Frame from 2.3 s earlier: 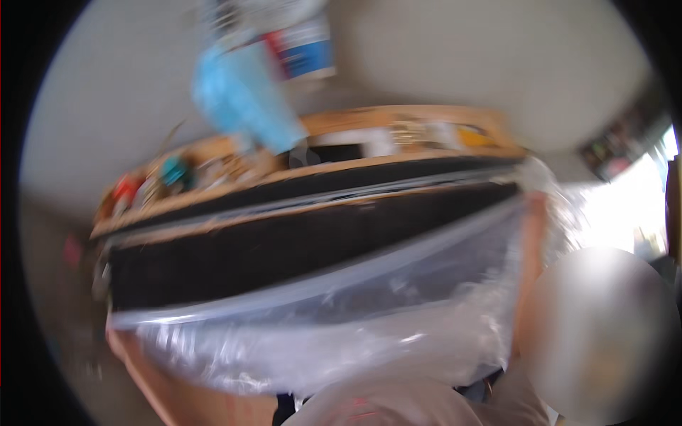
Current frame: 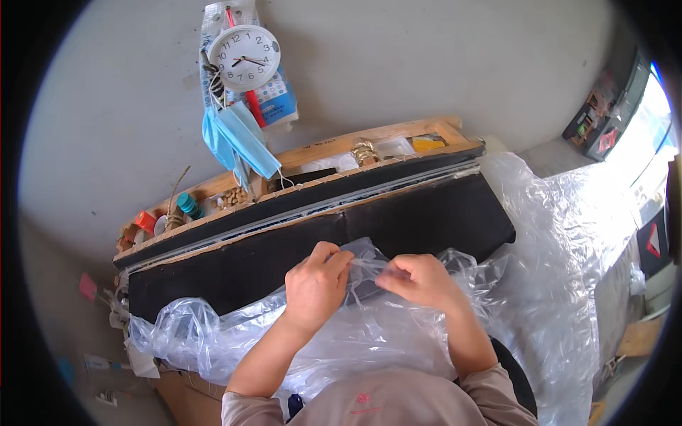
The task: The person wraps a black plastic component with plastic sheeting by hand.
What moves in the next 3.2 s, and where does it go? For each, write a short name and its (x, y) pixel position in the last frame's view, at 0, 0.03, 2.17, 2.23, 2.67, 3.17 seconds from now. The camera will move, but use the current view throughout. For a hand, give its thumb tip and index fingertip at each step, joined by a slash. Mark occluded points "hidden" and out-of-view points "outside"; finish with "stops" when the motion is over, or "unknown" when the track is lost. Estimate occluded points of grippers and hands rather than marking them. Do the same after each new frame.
clear plastic sheet: (346, 330) (346, 331) (311, 326) (290, 325) (245, 337) (260, 323)
left hand: (346, 267)/(349, 255) (347, 268)/(349, 258) (158, 278)/(162, 287) (155, 282)/(161, 293) stops
right hand: (388, 272)/(395, 267) (384, 276)/(388, 269) (391, 258)/(380, 247) (330, 324)/(317, 320) (243, 304)/(243, 301) (245, 276)/(239, 272)

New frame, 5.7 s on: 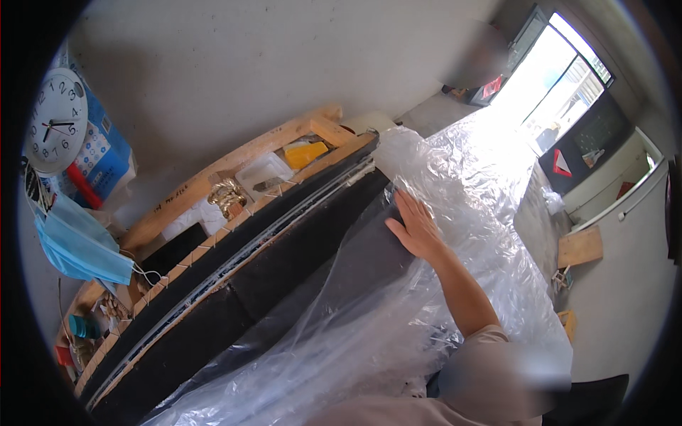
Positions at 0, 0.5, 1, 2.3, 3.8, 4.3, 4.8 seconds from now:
clear plastic sheet: (320, 351) (338, 355) (245, 416) (282, 386) outside outside outside
right hand: (402, 223)/(411, 198) (394, 245)/(401, 222) (428, 173)/(434, 159) (377, 168)/(387, 165) (258, 115)/(255, 117) unknown

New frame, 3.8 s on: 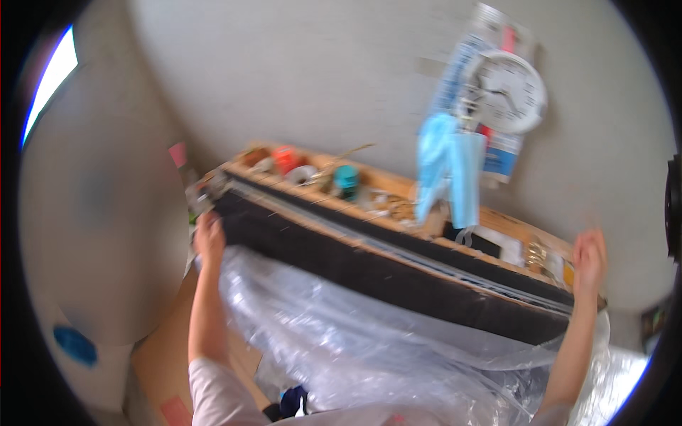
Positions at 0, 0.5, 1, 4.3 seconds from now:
clear plastic sheet: (378, 346) (318, 378) (301, 384) (149, 412)
left hand: (207, 224)/(208, 219) (204, 388)/(200, 376) (239, 374)/(251, 379) outside/(154, 409)
right hand: (588, 234)/(587, 234) (327, 349)/(319, 288) outside/(266, 406) (143, 360)/(143, 358)

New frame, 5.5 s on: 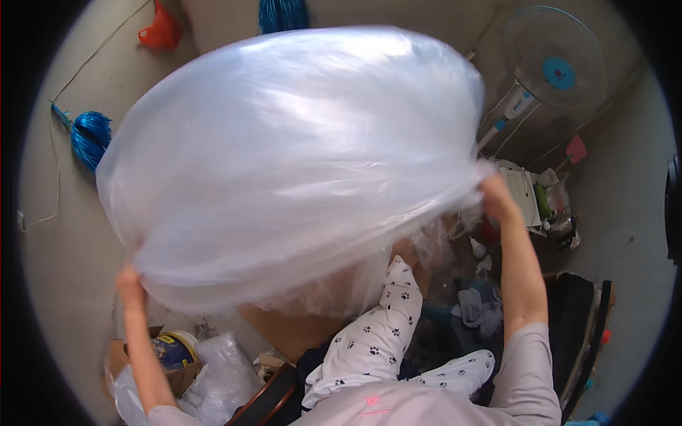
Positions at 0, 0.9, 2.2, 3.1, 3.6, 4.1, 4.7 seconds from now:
clear plastic sheet: (298, 165) (474, 423) stops
left hand: (144, 276)/(146, 266) (417, 294)/(423, 278) (538, 386)/(537, 383) unknown
right hand: (478, 184)/(470, 176) outside outside unknown

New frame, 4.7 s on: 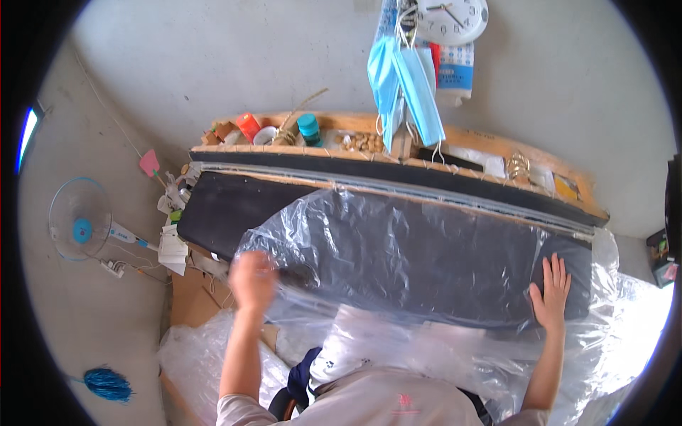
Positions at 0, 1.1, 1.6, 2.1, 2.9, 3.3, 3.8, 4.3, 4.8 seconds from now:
long clear plastic sheeting: (416, 282) hidden (502, 331) (577, 364) (554, 297) (482, 296) (406, 291) (412, 284) (407, 285)
right hand: (534, 286)/(548, 261) (552, 405)/(551, 403) outside (501, 373)/(506, 359) unknown

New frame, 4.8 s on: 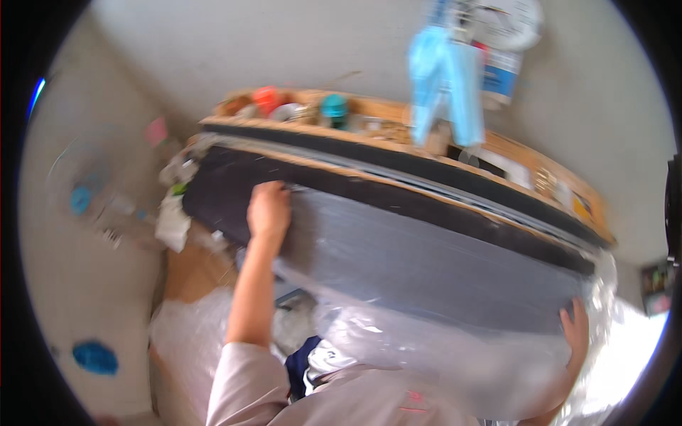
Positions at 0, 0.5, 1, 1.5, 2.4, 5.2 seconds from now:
long clear plastic sheeting: (426, 288) (450, 313) (422, 294) (416, 264) (426, 316) (425, 336)
left hand: (277, 194)/(275, 192) (188, 160)/(186, 153) (189, 203)/(189, 197) (246, 157)/(236, 154) (279, 217)/(283, 196) (147, 218)/(153, 215)
right hand: (565, 306)/(575, 295) (548, 306)/(564, 295) (605, 276)/(608, 269) (596, 249)/(590, 249) (480, 281)/(480, 281) (615, 291)/(614, 284)

